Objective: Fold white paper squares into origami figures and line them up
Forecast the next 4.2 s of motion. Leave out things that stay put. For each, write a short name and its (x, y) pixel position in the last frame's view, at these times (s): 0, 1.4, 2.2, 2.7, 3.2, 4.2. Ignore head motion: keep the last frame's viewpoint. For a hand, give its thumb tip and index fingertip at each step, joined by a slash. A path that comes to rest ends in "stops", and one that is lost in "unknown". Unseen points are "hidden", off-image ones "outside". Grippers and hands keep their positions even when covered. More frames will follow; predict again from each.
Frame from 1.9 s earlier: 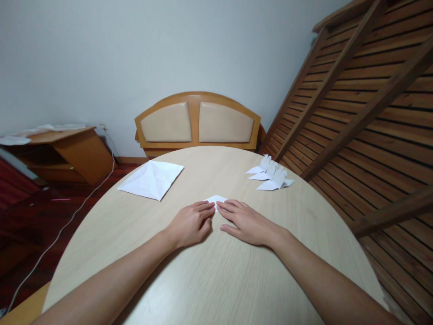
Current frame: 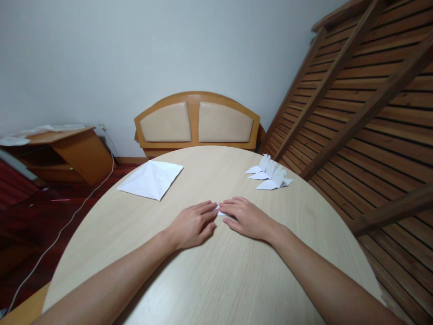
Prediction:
white origami figure: (221, 210) (213, 205) (223, 211) (219, 213) (219, 217) (219, 221)
left hand: (214, 225)/(222, 214) (209, 221)/(202, 203) (215, 224)/(224, 214) (214, 220)/(218, 219) stops
right hand: (223, 220)/(215, 212) (218, 234)/(217, 202) (222, 219)/(220, 211) (223, 218)/(217, 215) (221, 215)/(218, 217) (221, 220)/(219, 220)

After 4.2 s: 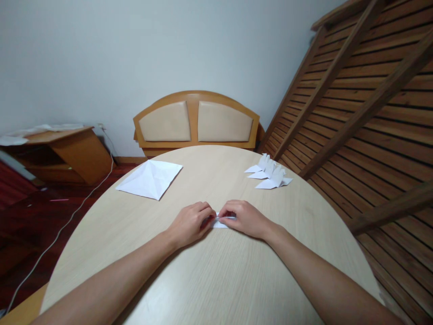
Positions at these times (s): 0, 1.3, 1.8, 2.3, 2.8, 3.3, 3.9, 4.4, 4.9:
white origami figure: (218, 220) (221, 212) (221, 210) (221, 212) (223, 215) (222, 221) (223, 225) (222, 226) (221, 228)
left hand: (213, 219)/(215, 219) (210, 214)/(217, 210) (211, 215)/(218, 213) (211, 216)/(218, 214) (212, 217)/(220, 215) (217, 223)/(220, 218) (218, 225)/(223, 220) (217, 234)/(219, 214) (218, 233)/(218, 203)
right hand: (220, 219)/(218, 219) (222, 210)/(222, 209) (222, 206)/(219, 205) (221, 208)/(222, 211) (221, 210)/(221, 205) (221, 215)/(221, 206) (224, 222)/(212, 200) (226, 241)/(214, 203) (226, 246)/(214, 205)

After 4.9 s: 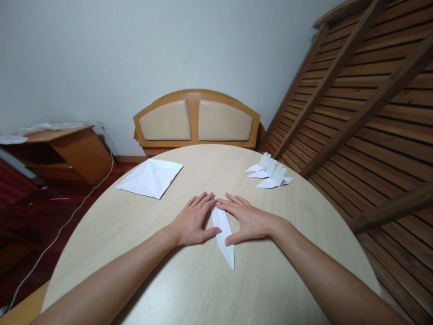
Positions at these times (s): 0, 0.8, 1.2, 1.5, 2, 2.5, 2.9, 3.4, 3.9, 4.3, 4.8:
white origami figure: (222, 227) (222, 225) (221, 225) (222, 226) (222, 223) (221, 222) (221, 223) (222, 221) (220, 213) stops
left hand: (220, 232)/(219, 202) (211, 224)/(223, 215) (214, 229)/(217, 223) (213, 223)/(216, 224) (213, 218)/(213, 201) (213, 218)/(218, 197) (214, 218)/(222, 215) (214, 220)/(223, 214) (211, 212)/(220, 205) (210, 209)/(220, 203) (210, 206)/(214, 203)
right hand: (227, 246)/(215, 205) (228, 223)/(218, 218) (231, 224)/(222, 222) (229, 227)/(222, 223) (222, 210)/(223, 215) (223, 210)/(219, 199) (222, 211)/(216, 208) (226, 215)/(220, 213) (226, 210)/(218, 209) (226, 208)/(219, 206) (223, 206)/(218, 203)

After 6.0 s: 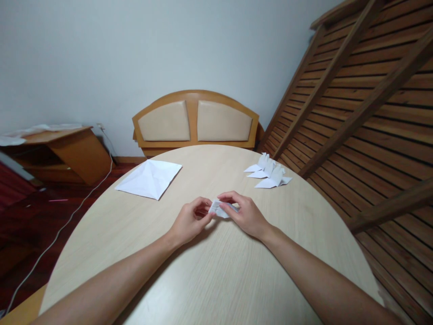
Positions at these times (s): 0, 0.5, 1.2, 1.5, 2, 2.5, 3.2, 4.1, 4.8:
white origami figure: (219, 209) (219, 213) (218, 199) (218, 198) (220, 202) (222, 213) (221, 214) (215, 198) (215, 207)
left hand: (216, 212)/(214, 207) (215, 211)/(214, 213) (212, 205)/(211, 210) (214, 206)/(213, 211) (217, 213)/(217, 218) (218, 215)/(217, 222) (216, 216)/(216, 222) (213, 207)/(207, 202) (208, 208)/(214, 209)
right hand: (220, 205)/(217, 199) (219, 210)/(215, 209) (220, 207)/(228, 177) (219, 203)/(218, 199) (219, 204)/(219, 197) (219, 207)/(219, 211) (226, 196)/(221, 202) (219, 206)/(223, 198) (221, 209)/(215, 208)

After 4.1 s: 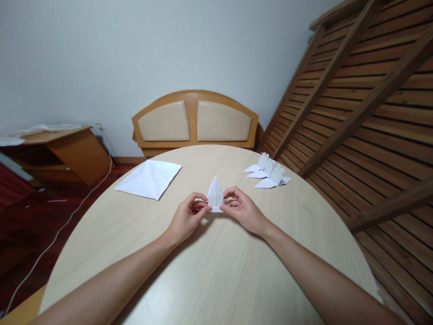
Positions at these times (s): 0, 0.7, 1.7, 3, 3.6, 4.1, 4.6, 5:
white origami figure: (215, 198) (215, 207) (215, 203) (216, 207) (215, 204) (217, 210) (218, 216) (218, 218)
left hand: (212, 208)/(206, 202) (208, 208)/(213, 209) (209, 207)/(207, 204) (205, 208)/(214, 203) (209, 206)/(213, 207) (209, 211)/(214, 203) (210, 215)/(215, 211) (208, 213)/(214, 207)
right hand: (219, 207)/(223, 198) (221, 209)/(215, 208) (220, 207)/(218, 202) (223, 206)/(219, 206) (218, 205)/(216, 205) (220, 206)/(221, 207) (220, 211)/(220, 211) (220, 210)/(217, 208)

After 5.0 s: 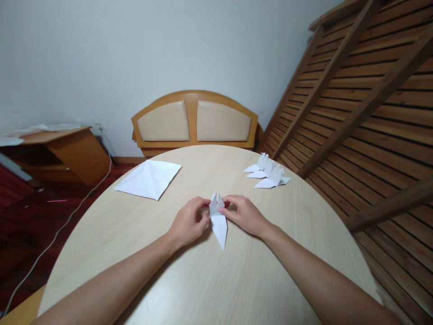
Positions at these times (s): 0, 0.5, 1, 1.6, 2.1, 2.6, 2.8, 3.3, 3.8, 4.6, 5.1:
white origami figure: (218, 218) (214, 221) (214, 222) (214, 223) (215, 222) (215, 223) (215, 223) (216, 223) (217, 221) (244, 192) (264, 181)
left hand: (208, 213)/(213, 207) (204, 207)/(215, 197) (209, 209)/(210, 207) (207, 208)/(209, 209) (213, 208)/(213, 206) (213, 207)/(214, 207) (213, 207)/(214, 207) (214, 208)/(214, 208) (214, 209)/(214, 209) (206, 209)/(208, 202) (207, 210)/(208, 203)
right hand: (219, 210)/(217, 208) (216, 211)/(216, 215) (216, 212)/(213, 215) (215, 213)/(213, 214) (215, 210)/(212, 210) (218, 207)/(212, 203) (219, 207)/(216, 205) (218, 205)/(218, 202) (219, 203)/(218, 206) (252, 182)/(253, 181) (278, 169)/(282, 168)

